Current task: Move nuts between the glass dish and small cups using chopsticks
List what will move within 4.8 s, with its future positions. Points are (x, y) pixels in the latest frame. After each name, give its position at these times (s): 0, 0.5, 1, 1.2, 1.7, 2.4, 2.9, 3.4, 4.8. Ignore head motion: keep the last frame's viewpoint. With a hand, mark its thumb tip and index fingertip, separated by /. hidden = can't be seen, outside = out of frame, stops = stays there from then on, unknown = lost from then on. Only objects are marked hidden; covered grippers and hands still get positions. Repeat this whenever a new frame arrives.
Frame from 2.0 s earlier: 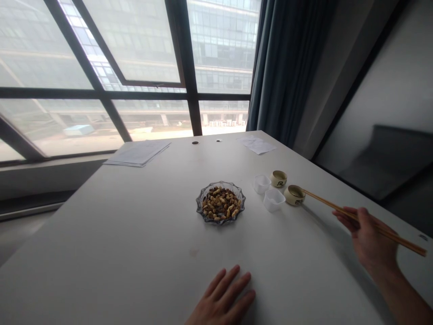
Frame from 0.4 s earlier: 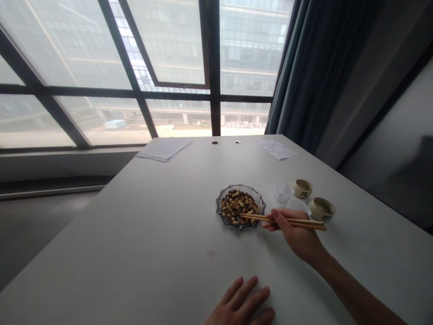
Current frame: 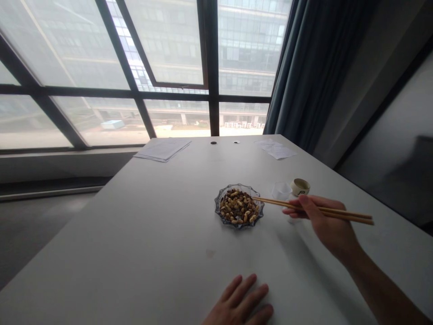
pair of wooden chopsticks: (313, 209) (302, 220) (292, 218) (290, 220) (290, 220) (289, 219) (283, 221) (350, 213) (391, 241)
right hand: (298, 195)/(291, 202) (291, 211)/(283, 217) (278, 210)/(274, 214) (278, 212)/(273, 216) (278, 211)/(274, 216) (276, 209)/(272, 214) (273, 211)/(267, 216) (341, 198)/(328, 202) (390, 224)/(374, 228)

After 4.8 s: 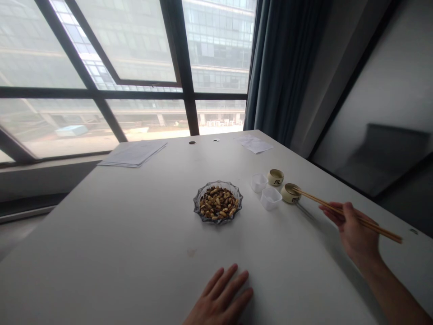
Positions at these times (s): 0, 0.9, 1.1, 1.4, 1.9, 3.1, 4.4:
pair of wooden chopsticks: (346, 214) (250, 213) (252, 213) (280, 198) (357, 212) (250, 210) (250, 213)
right hand: (343, 200)/(334, 206) (240, 207)/(237, 214) (241, 205)/(239, 212) (274, 188)/(267, 195) (348, 197)/(340, 203) (239, 206)/(239, 218) (239, 209)/(238, 220)

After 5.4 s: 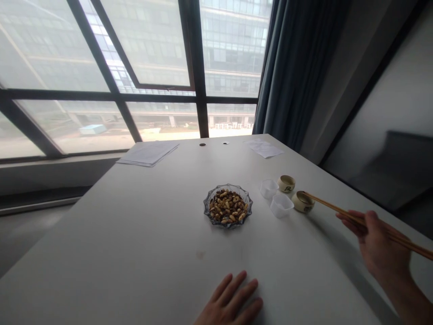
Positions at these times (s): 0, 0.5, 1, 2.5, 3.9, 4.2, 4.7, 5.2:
pair of wooden chopsticks: (371, 226) (375, 229) (384, 233) (260, 220) (387, 229) (338, 219) (260, 215) (260, 216)
right hand: (364, 207)/(351, 213) (369, 213)/(357, 219) (373, 214)/(362, 219) (247, 211)/(244, 220) (376, 211)/(367, 217) (327, 204)/(317, 209) (249, 206)/(246, 215) (251, 207)/(248, 215)

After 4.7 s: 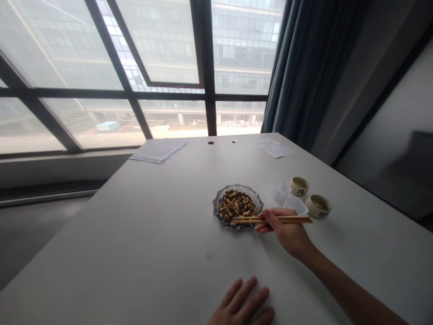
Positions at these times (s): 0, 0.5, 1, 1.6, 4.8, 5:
pair of wooden chopsticks: (273, 219) (273, 221) (324, 208) (400, 238) (355, 212) (382, 220)
small dark nut: hidden hidden hidden hidden (275, 193) (311, 195)
right hand: (261, 209)/(257, 218) (264, 210)/(259, 218) (318, 195)/(308, 201) (386, 220)/(376, 225) (338, 197)/(326, 201) (380, 205)/(368, 210)

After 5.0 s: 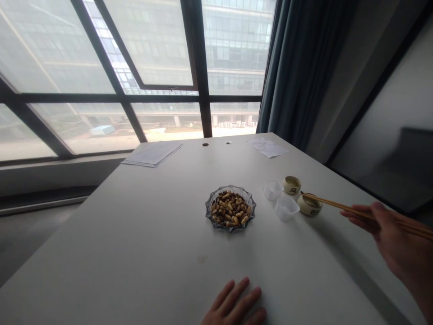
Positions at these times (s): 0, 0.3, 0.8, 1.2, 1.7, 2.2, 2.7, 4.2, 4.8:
pair of wooden chopsticks: (368, 216) (381, 221) (388, 223) (378, 224) (257, 223) (251, 221) (257, 223) hidden (262, 227)
right hand: (366, 201)/(355, 206) (371, 206)/(365, 211) (373, 207)/(367, 211) (359, 206)/(347, 208) (247, 216)/(243, 227) (243, 213)/(238, 221) (248, 213)/(242, 220) unknown

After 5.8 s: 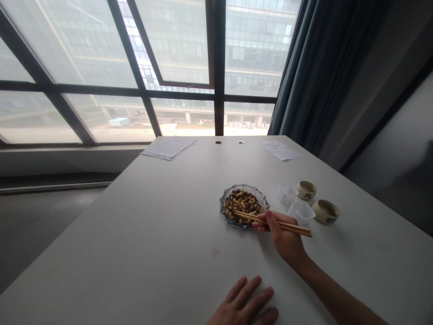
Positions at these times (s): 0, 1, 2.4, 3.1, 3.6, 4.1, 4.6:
pair of wooden chopsticks: (273, 222) (409, 246) (399, 265) (274, 216) (273, 212) (272, 212) (289, 203)
left hand: outside/(275, 314) outside/(274, 309) outside/(274, 312) (269, 324)/(271, 304) (269, 322)/(272, 305) (268, 320)/(273, 306) (269, 323)/(273, 306)
right hand: (264, 212)/(258, 217) (408, 231)/(391, 234) (387, 247)/(365, 244) (259, 212)/(263, 229) (259, 209)/(262, 225) (259, 208)/(260, 222) (277, 194)/(270, 204)

